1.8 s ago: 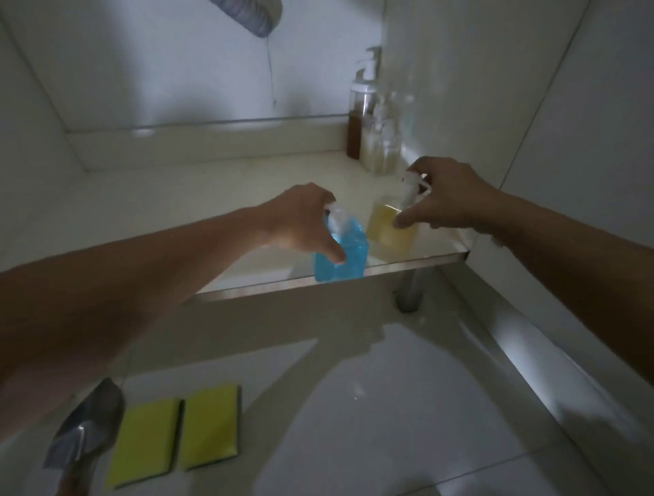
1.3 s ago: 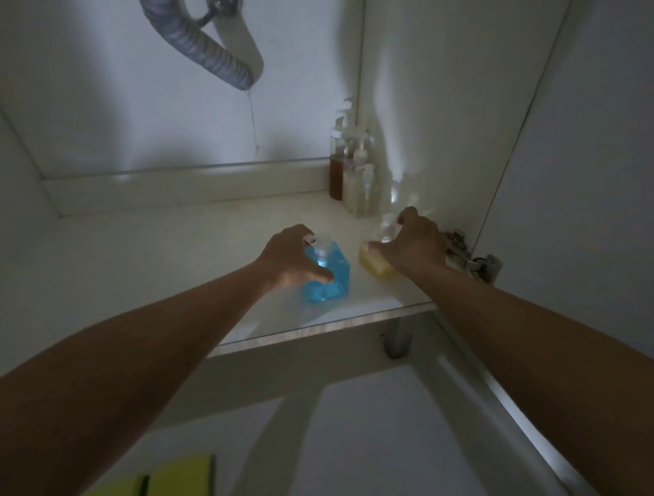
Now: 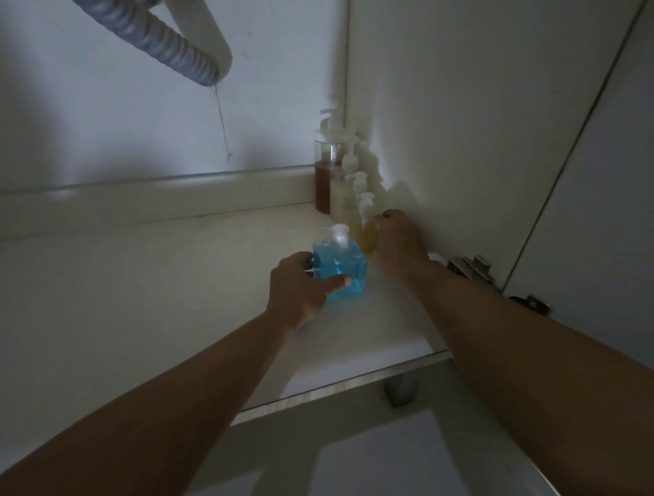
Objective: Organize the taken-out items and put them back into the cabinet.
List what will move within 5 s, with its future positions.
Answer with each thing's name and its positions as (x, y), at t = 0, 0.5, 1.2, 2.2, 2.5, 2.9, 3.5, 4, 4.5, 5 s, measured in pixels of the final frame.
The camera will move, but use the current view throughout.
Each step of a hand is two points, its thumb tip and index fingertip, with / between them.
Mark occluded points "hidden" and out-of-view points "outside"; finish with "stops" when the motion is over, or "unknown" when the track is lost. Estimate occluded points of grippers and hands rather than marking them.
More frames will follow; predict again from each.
blue soap pump bottle: (340, 265) (370, 248) (379, 245) (387, 242) stops
yellow and green sponge: outside outside outside outside outside outside outside (233, 332) (255, 259) (261, 220)
yellow and green sponge: outside outside outside outside outside outside (186, 484) (303, 318) (292, 253) (293, 215)
left hand: (349, 275)/(327, 260) (364, 265)/(363, 252) (379, 268)/(369, 252) outside outside outside outside/(83, 457) (229, 365)/(234, 288) (241, 275)/(251, 256) (259, 239)/(259, 215)
right hand: (375, 230)/(373, 227) (394, 251)/(387, 240) (398, 251)/(396, 240) outside outside outside outside/(147, 444) (319, 346)/(290, 293) (314, 268)/(299, 259) (301, 238)/(298, 217)

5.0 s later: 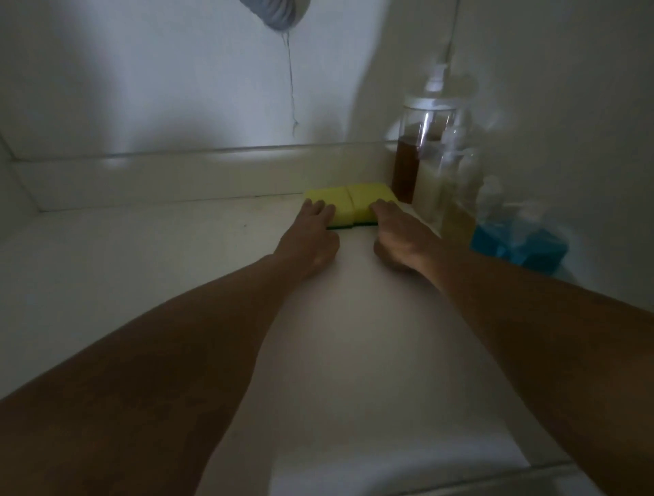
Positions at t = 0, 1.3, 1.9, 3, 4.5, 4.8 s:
wooden-handled garden trowel: outside outside outside outside outside (206, 357)
left hand: (329, 230)/(329, 200) (309, 331)/(290, 299) outside outside outside (61, 332)/(38, 328)
right hand: (381, 233)/(377, 205) (372, 275)/(355, 265) outside outside outside (164, 373)/(213, 335)

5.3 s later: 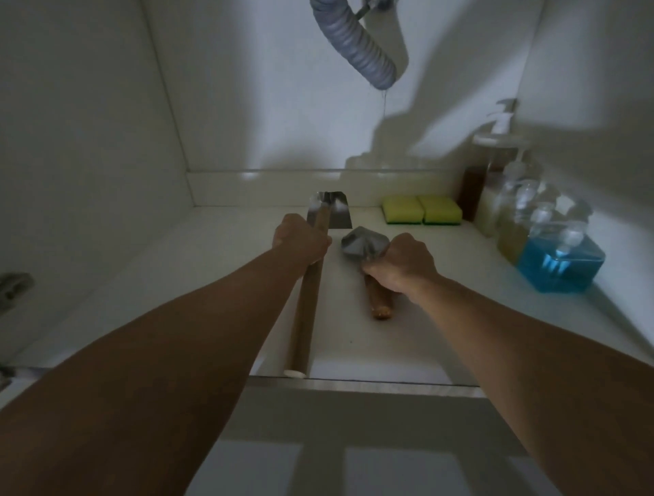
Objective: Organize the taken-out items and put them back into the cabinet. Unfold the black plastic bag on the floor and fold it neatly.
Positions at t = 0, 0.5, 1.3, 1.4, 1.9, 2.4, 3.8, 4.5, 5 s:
wooden-handled garden trowel: (372, 269) (373, 264) (372, 235) stops
small wooden-handled hoe: (312, 278) (321, 274) (329, 239) stops
left hand: (329, 236)/(314, 237) (340, 269)/(317, 271) (340, 243)/(319, 247) (341, 242)/(319, 245) (344, 244)/(317, 254) (296, 290)/(268, 291) unknown
right hand: (360, 262)/(381, 262) (360, 281)/(378, 278) (373, 238)/(379, 254) (373, 236)/(379, 252) (364, 255)/(386, 250) (331, 282)/(347, 262) outside outside outside

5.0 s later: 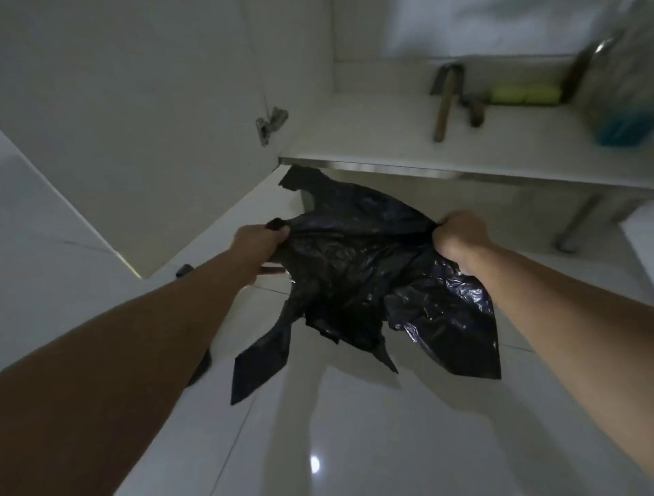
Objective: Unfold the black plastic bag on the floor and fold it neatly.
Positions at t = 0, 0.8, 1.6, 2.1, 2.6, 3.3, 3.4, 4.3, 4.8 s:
black plastic bag: (368, 271) (405, 377) (394, 349) (396, 348) (398, 368) (395, 385) (399, 386) (389, 389) (391, 397)
left hand: (295, 231)/(289, 236) (321, 378)/(321, 367) (330, 406)/(349, 372) (314, 398)/(337, 367) (326, 386)/(324, 351) (328, 390)/(334, 335) (344, 415)/(344, 357) (314, 487)/(331, 393) (298, 485)/(321, 390)
right hand: (446, 233)/(440, 239) (483, 399)/(490, 387) (483, 419)/(474, 379) (449, 425)/(440, 402) (427, 469)/(428, 421) (433, 478)/(450, 415) outside/(442, 424) outside/(443, 436) outside/(447, 434)

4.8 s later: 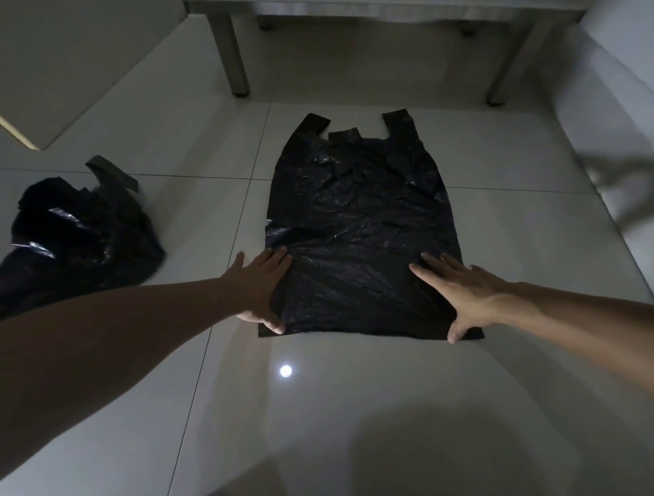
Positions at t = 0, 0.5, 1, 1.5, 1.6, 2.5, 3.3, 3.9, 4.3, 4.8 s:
black plastic bag: (361, 237) (365, 241) (373, 257) (372, 270) (372, 273) (374, 265) (374, 271) (374, 272) (372, 268) (368, 256)
left hand: (288, 329)/(292, 251) (275, 341)/(291, 252) (322, 314)/(314, 263) (323, 315)/(313, 265) (323, 322)/(314, 265) (330, 281)/(316, 248) (326, 326)/(305, 287) (366, 256)/(358, 224) (345, 221)/(329, 192) (343, 190)/(325, 164)
right hand: (445, 341)/(411, 256) (441, 343)/(410, 255) (418, 320)/(408, 258) (415, 321)/(415, 267) (416, 324)/(416, 264) (410, 280)/(419, 244) (425, 326)/(438, 290) (388, 253)/(390, 224) (392, 228)/(400, 205) (386, 204)/(401, 181)

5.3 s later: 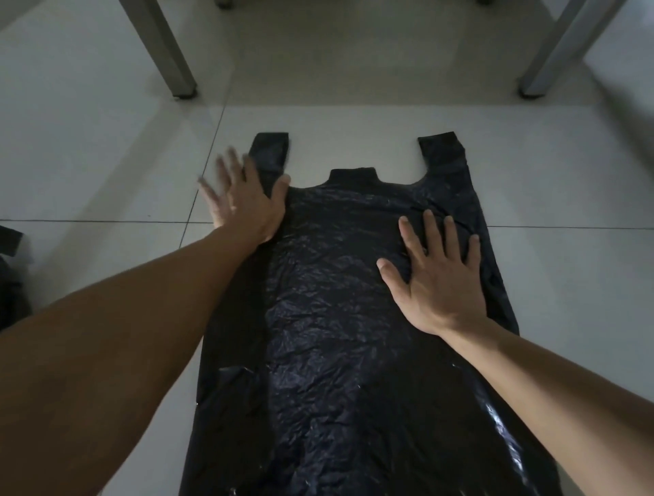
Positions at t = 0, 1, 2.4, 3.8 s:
black plastic bag: (358, 327) (358, 322) (371, 393) outside
left hand: (285, 181)/(247, 154) (341, 232)/(298, 193) (346, 395)/(323, 321) outside
right hand: (383, 258)/(405, 216) (388, 253)/(428, 211) (428, 377)/(449, 314) outside/(70, 314)

